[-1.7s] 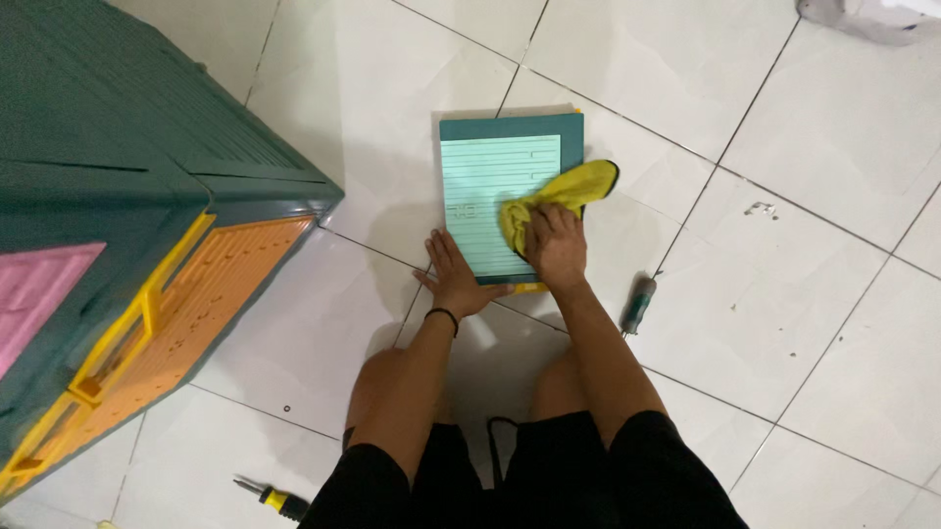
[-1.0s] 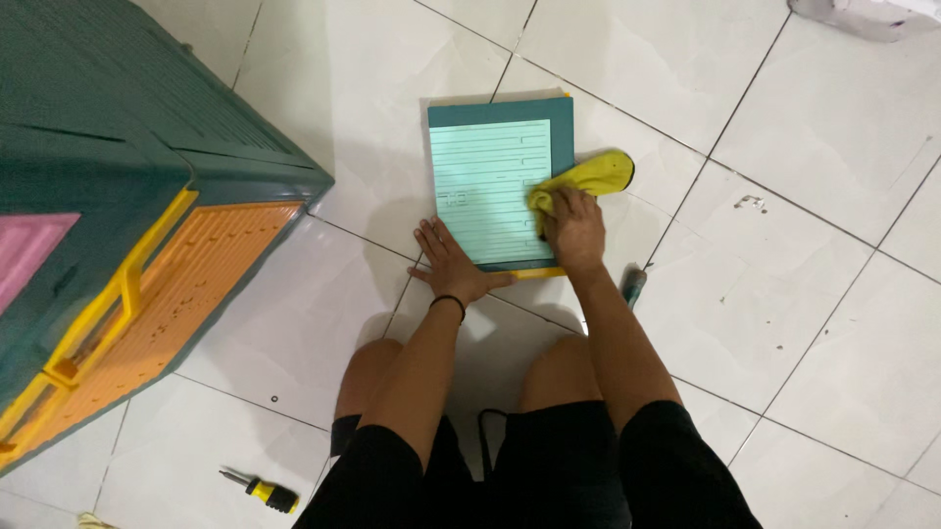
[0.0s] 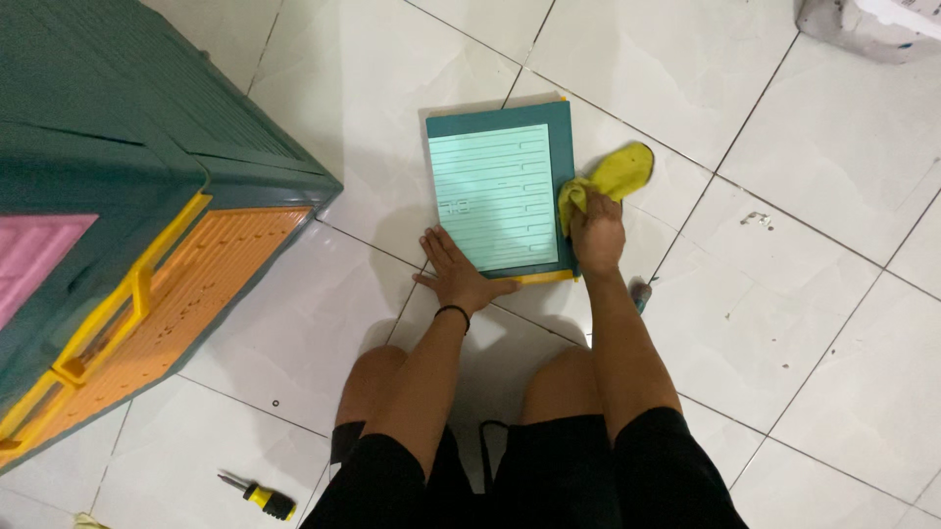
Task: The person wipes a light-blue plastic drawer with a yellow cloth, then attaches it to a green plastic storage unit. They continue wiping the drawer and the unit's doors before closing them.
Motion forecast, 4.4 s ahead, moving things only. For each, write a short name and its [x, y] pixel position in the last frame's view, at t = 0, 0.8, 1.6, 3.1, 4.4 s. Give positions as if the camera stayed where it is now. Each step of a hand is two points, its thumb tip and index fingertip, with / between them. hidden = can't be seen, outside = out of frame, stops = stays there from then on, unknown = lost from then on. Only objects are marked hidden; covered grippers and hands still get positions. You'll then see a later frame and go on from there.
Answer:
yellow cleaning cloth: [606, 179] [578, 166] [519, 167] [490, 188] [591, 173]
right hand: [572, 208]/[580, 192] [536, 204]/[539, 187] [473, 208]/[477, 188] [461, 236]/[461, 224] [556, 212]/[560, 208]

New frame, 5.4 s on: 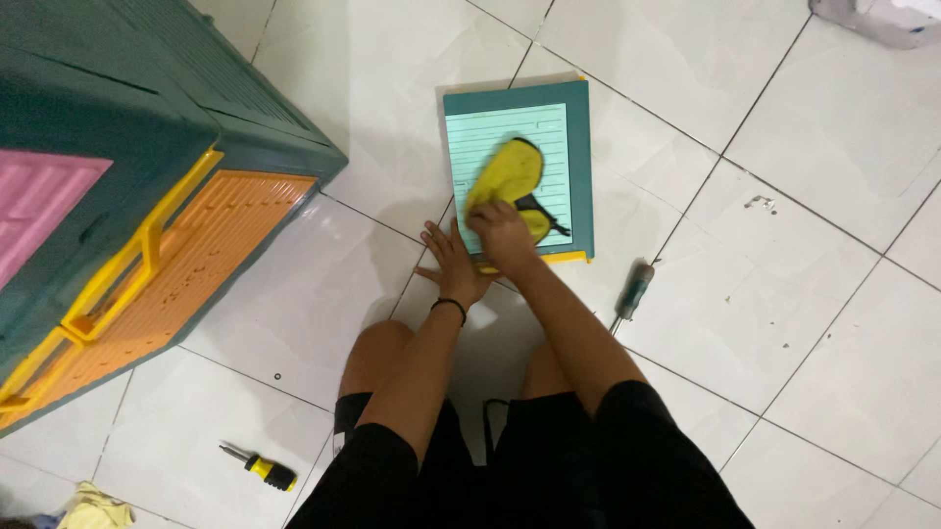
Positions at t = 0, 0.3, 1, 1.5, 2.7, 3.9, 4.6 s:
light-blue drawer panel with green frame and yellow handle: [519, 173] [515, 170] [516, 169] [515, 174] [510, 166] [498, 167] [487, 198]
yellow cleaning cloth: [509, 182] [505, 175] [486, 185] [573, 193] [545, 197] [625, 230] [565, 90]
left hand: [502, 276]/[448, 221] [497, 272]/[445, 219] [495, 266]/[447, 221] [507, 269]/[446, 217] [503, 263]/[443, 215] [501, 270]/[427, 222] [527, 269]/[504, 214]
right hand: [480, 231]/[470, 225] [491, 231]/[478, 223] [463, 243]/[454, 234] [545, 238]/[532, 229] [526, 238]/[521, 226] [630, 230]/[636, 221] [522, 134]/[522, 105]

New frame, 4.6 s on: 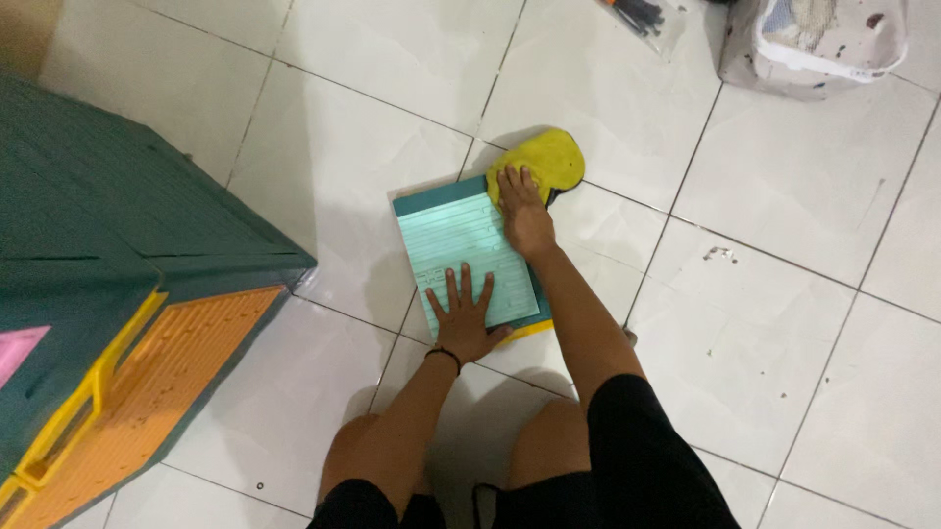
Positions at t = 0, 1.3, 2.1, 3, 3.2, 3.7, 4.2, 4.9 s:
light-blue drawer panel with green frame and yellow handle: [470, 262] [486, 258] [428, 438] outside [293, 527] [293, 505] outside outside
yellow cleaning cloth: [541, 163] [603, 334] [558, 473] [552, 358] [561, 334] [547, 353] outside outside
left hand: [511, 332]/[487, 277] [487, 355]/[482, 334] [411, 489]/[429, 468] outside outside outside outside outside
right hand: [502, 203]/[501, 175] [578, 374]/[586, 351] [458, 490]/[476, 467] [492, 363]/[519, 327] [522, 373]/[551, 341] [532, 365]/[555, 356] outside outside

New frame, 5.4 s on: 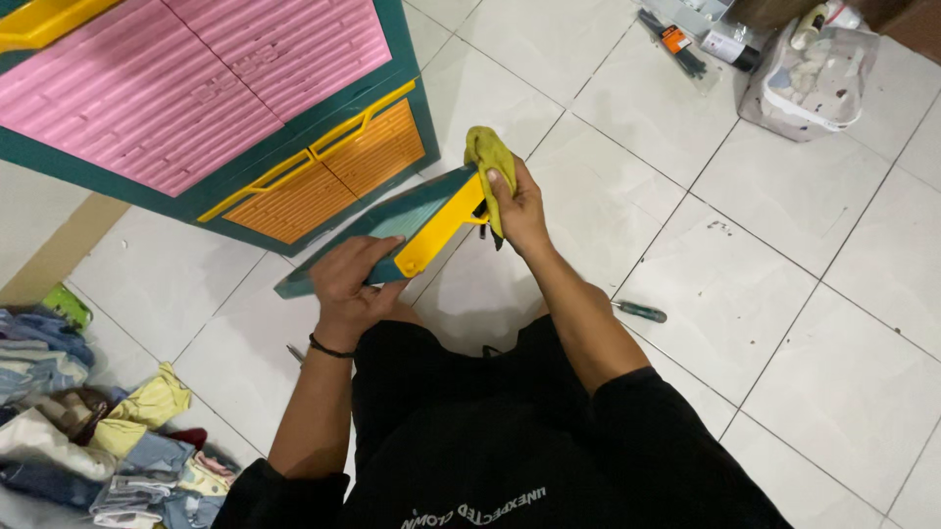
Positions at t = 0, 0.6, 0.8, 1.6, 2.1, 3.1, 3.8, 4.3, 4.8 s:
light-blue drawer panel with green frame and yellow handle: [404, 228] [406, 246] [403, 243] [387, 211] [384, 234] [368, 233] [297, 189] outside outside
yellow cleaning cloth: [491, 169] [530, 166] [460, 159] [452, 165] [503, 164] [519, 268] [500, 278] stops
left hand: [409, 271]/[395, 240] [351, 230]/[337, 211] [366, 232]/[349, 209] [384, 246]/[352, 222] [304, 234]/[293, 210] [249, 202]/[265, 186] [136, 239]/[63, 187] outside outside
right hand: [493, 175]/[488, 160] [522, 174]/[530, 151] [468, 205]/[457, 181] [456, 202]/[448, 186] [502, 150]/[509, 128] [525, 232]/[546, 225] [399, 193]/[395, 161] outside outside

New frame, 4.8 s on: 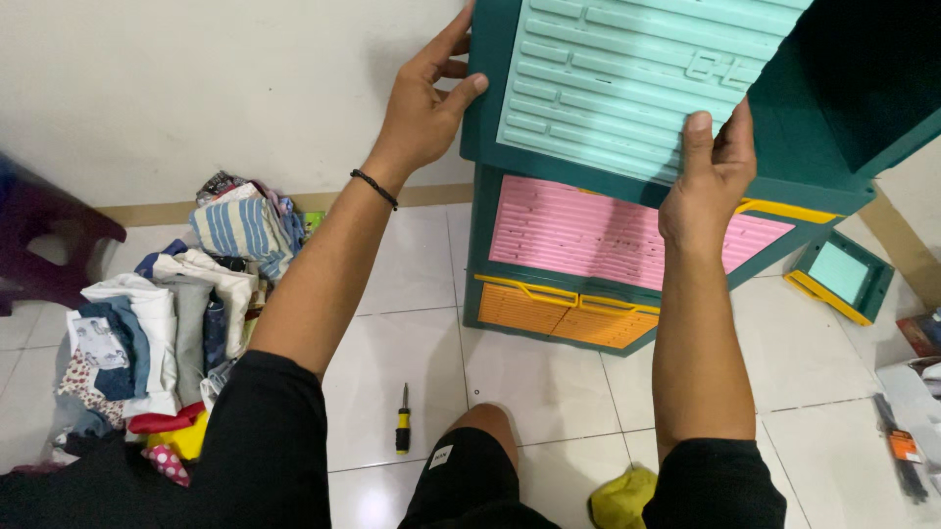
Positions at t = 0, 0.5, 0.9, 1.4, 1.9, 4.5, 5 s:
light-blue drawer panel with green frame and yellow handle: [625, 66] [617, 78] [609, 98] [602, 99] [608, 90] outside outside
left hand: [483, 85]/[471, 7] [483, 80]/[471, 10] [481, 80]/[474, 45] [478, 146]/[471, 99] [478, 137]/[477, 112] outside outside
right hand: [695, 114]/[722, 75] [694, 106]/[719, 66] [703, 99]/[725, 55] [705, 91]/[723, 53] [720, 81]/[735, 45] unknown

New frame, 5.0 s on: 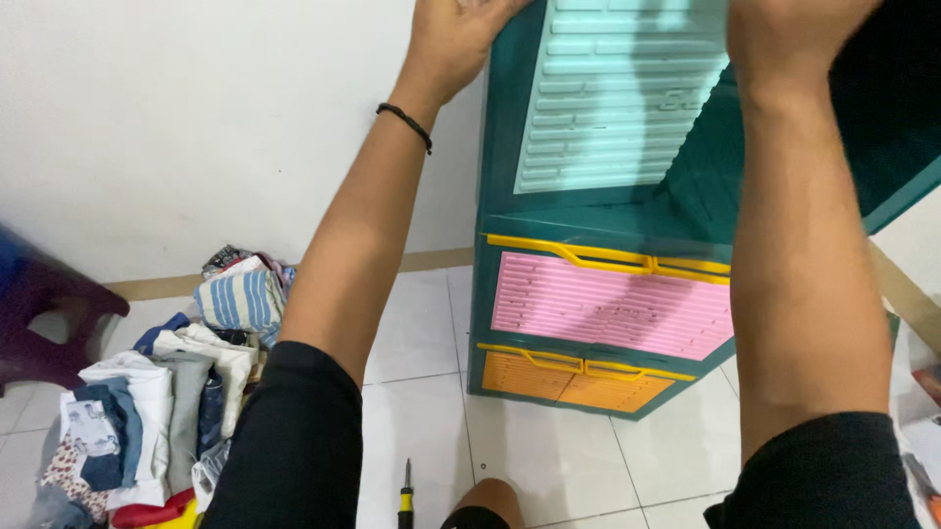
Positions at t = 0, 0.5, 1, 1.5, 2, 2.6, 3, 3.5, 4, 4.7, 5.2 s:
light-blue drawer panel with green frame and yellow handle: [610, 96] [630, 110] [679, 101] [672, 64] outside outside outside outside outside outside outside
left hand: outside outside [563, 55]/outside outside outside outside outside outside outside outside outside
right hand: outside [760, 66]/[780, 33] [836, 67]/outside outside outside outside outside outside outside outside outside

